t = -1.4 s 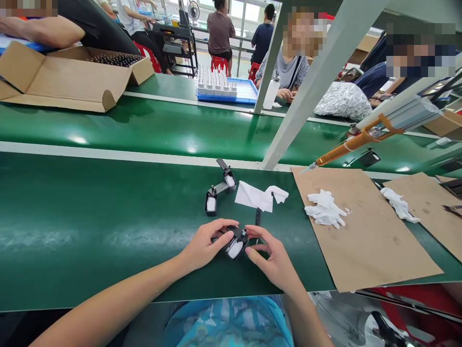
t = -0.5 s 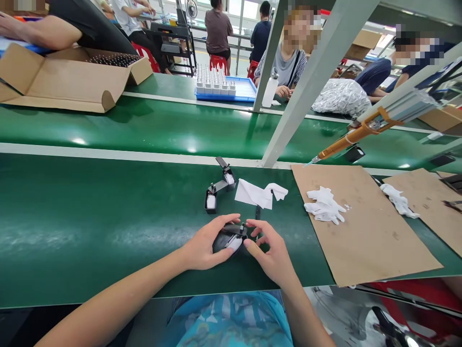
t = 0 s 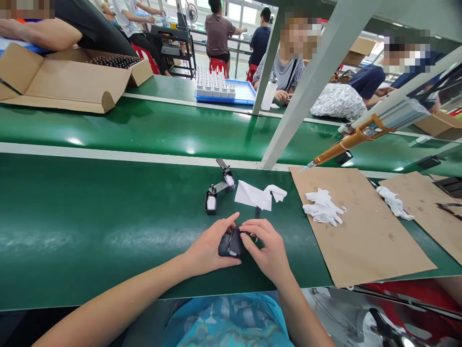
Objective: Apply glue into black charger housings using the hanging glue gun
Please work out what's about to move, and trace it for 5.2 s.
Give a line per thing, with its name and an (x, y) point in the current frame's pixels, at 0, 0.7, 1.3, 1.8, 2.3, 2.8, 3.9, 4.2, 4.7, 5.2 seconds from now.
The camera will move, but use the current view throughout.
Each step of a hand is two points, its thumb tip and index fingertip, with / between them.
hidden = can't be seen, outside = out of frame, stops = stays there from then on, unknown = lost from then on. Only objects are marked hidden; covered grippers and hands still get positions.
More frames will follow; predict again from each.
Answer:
black charger housing: (232, 244) (229, 247) (232, 243) (231, 244) (233, 250) (232, 251) (156, 182) (154, 181) (151, 181) (154, 182)
black charger housing: (344, 157) (344, 157) (344, 157) (344, 157) (344, 157) (344, 157) hidden hidden (243, 189) (228, 233)
left hand: (237, 261)/(239, 214) (238, 268)/(245, 232) (239, 269)/(246, 228) (235, 266)/(240, 225) (235, 263)/(234, 242) (234, 262)/(236, 234) (161, 184)/(158, 183) (161, 184)/(160, 181) (162, 184)/(158, 181) (158, 185)/(154, 178)
right hand: (244, 235)/(239, 232) (241, 245)/(235, 239) (238, 241)/(238, 236) (238, 241)/(238, 238) (246, 239)/(244, 231) (236, 238)/(235, 238) (245, 150)/(247, 143) (248, 138)/(253, 133) (242, 188)/(235, 158) (262, 214)/(260, 184)

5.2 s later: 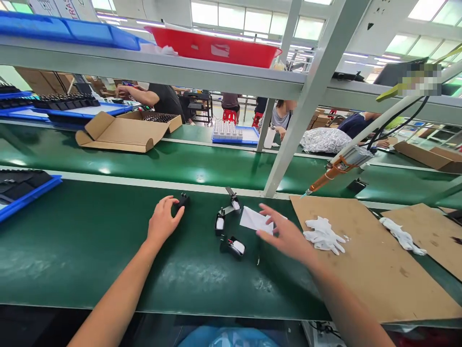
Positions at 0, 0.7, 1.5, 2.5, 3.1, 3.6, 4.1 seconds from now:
orange hanging glue gun: (339, 168) (336, 171) (331, 222) (321, 215) (316, 213) (313, 216) (318, 216)
black charger housing: (234, 248) (236, 246) (228, 262) (235, 263) (239, 261) (243, 261) (233, 263)
left hand: (181, 206)/(179, 201) (246, 253)/(232, 225) (233, 272)/(220, 236) (239, 268)/(237, 256) (242, 266)/(241, 252) (249, 265)/(246, 250) (234, 270)/(237, 256)
right hand: (262, 232)/(261, 206) (317, 190)/(333, 175) (296, 231)/(287, 209) (297, 232)/(281, 225) (295, 232)/(278, 214) (294, 235)/(275, 227) (317, 236)/(285, 214)

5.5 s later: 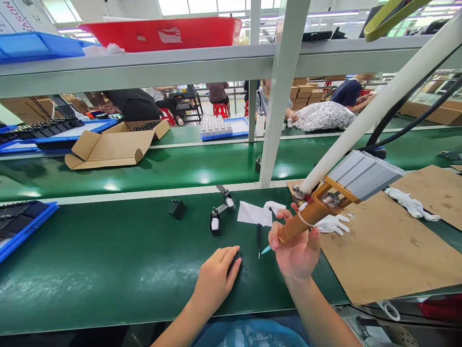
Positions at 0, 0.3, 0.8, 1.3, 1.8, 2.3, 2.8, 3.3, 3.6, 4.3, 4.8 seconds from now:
orange hanging glue gun: (318, 208) (321, 207) (325, 213) (322, 213) (323, 210) (321, 211) (322, 214) (318, 208) (313, 211) (300, 212) (300, 215)
black charger housing: (235, 259) (237, 260) (237, 260) (213, 269) (189, 213) (186, 212) (183, 212) stops
black charger housing: (258, 165) (258, 165) (258, 165) (258, 165) (258, 165) (258, 165) (195, 149) (223, 283) (222, 281) (226, 275) (227, 274)
left hand: (238, 260)/(241, 248) (239, 261)/(236, 245) (238, 260)/(238, 249) (208, 248)/(223, 246) (195, 214)/(192, 209) (203, 188)/(194, 175) (212, 168)/(202, 160) (221, 301)/(239, 266) (227, 275)/(229, 253) (236, 274)/(233, 259) (236, 276)/(234, 261)
right hand: (317, 226)/(292, 213) (321, 227)/(295, 215) (330, 233)/(301, 213) (331, 232)/(303, 211) (329, 229)/(302, 211) (329, 231)/(300, 212) (326, 231)/(302, 208) (299, 233)/(291, 218) (286, 236)/(285, 220) (280, 239)/(264, 217) (279, 238)/(266, 228)

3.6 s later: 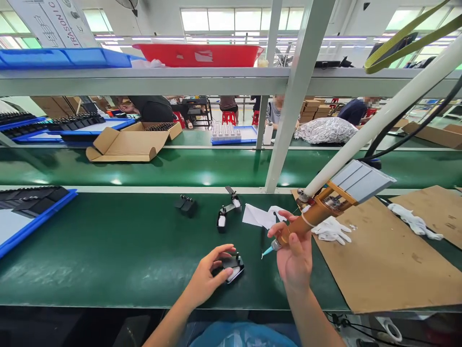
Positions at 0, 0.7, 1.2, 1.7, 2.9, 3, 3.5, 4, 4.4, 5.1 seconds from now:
orange hanging glue gun: (318, 211) (306, 210) (306, 212) (304, 211) (313, 211) (315, 211) (318, 214) (318, 213) (320, 211) (324, 212)
black charger housing: (231, 269) (233, 265) (235, 265) (236, 260) (234, 258) (235, 258) (242, 254) (247, 256) stops
left hand: (233, 269)/(235, 249) (240, 269)/(238, 255) (241, 271)/(240, 256) (243, 266)/(240, 252) (239, 266)/(240, 246) (241, 262)/(241, 243) (239, 255)/(247, 247) (241, 261)/(250, 240) (245, 261)/(250, 253) (244, 256)/(247, 249)
right hand: (292, 232)/(292, 218) (288, 232)/(273, 214) (287, 231)/(275, 223) (287, 231)/(274, 214) (305, 232)/(285, 213) (308, 232)/(288, 214) (314, 233)/(294, 216) (315, 230)/(297, 217) (316, 229)/(296, 216) (318, 232)/(302, 214)

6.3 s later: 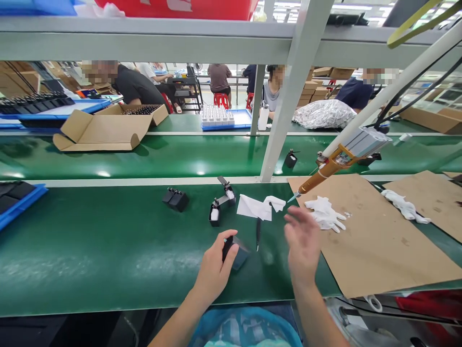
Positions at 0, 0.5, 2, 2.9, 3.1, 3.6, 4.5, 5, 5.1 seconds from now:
black charger housing: (235, 254) (239, 262) (213, 267) (190, 266) (189, 266) (193, 262) (18, 311) (141, 209) (141, 207)
left hand: (234, 244)/(236, 233) (238, 266)/(240, 233) (209, 239)/(214, 228) (252, 273)/(238, 241) (249, 270)/(237, 241) (248, 267)/(236, 240) (203, 269)/(192, 240) (193, 210)/(171, 186) (194, 205)/(172, 184)
right hand: (286, 227)/(298, 213) (247, 260)/(238, 247) (261, 279)/(251, 266) (247, 255)/(239, 255) (243, 261)/(235, 260) (242, 263)/(231, 265) (198, 273)/(191, 253) (186, 208)/(187, 200) (185, 204)/(187, 195)

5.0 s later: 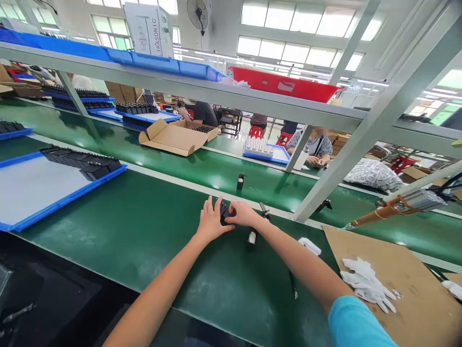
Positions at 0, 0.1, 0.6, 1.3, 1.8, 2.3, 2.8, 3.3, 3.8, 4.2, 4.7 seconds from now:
black charger housing: (217, 208) (217, 208) (217, 208) (219, 200) (235, 176) (233, 173) stops
black charger housing: (222, 212) (222, 212) (222, 211) (224, 202) (239, 178) stops
black charger housing: (227, 212) (226, 210) (224, 205) (233, 202) (245, 179) stops
black charger housing: (240, 181) (240, 181) (230, 178) (252, 210) (256, 213) stops
black charger housing: (322, 205) (322, 205) (322, 205) (322, 205) (322, 205) (281, 191) (274, 278) stops
black charger housing: (252, 237) (252, 237) (252, 237) (252, 237) (252, 237) (252, 237) (249, 243) (238, 270) (231, 262) (234, 271) (234, 270)
left hand: (232, 225)/(221, 197) (233, 220)/(221, 196) (225, 219)/(221, 198) (225, 206)/(214, 191) (239, 181)/(229, 169) (244, 207)/(245, 200) (253, 255)/(257, 228) (230, 274)/(248, 248) (236, 270)/(237, 244) (240, 277)/(241, 263) (241, 275)/(242, 256)
right hand: (228, 221)/(231, 214) (229, 217)/(231, 210) (227, 178)/(228, 174) (251, 221)/(246, 208) (280, 203)/(280, 197) (276, 199)/(276, 194) (280, 283)/(265, 269) (379, 246)/(396, 241) (328, 273)/(324, 260) (252, 266)/(246, 263) (268, 252)/(256, 247)

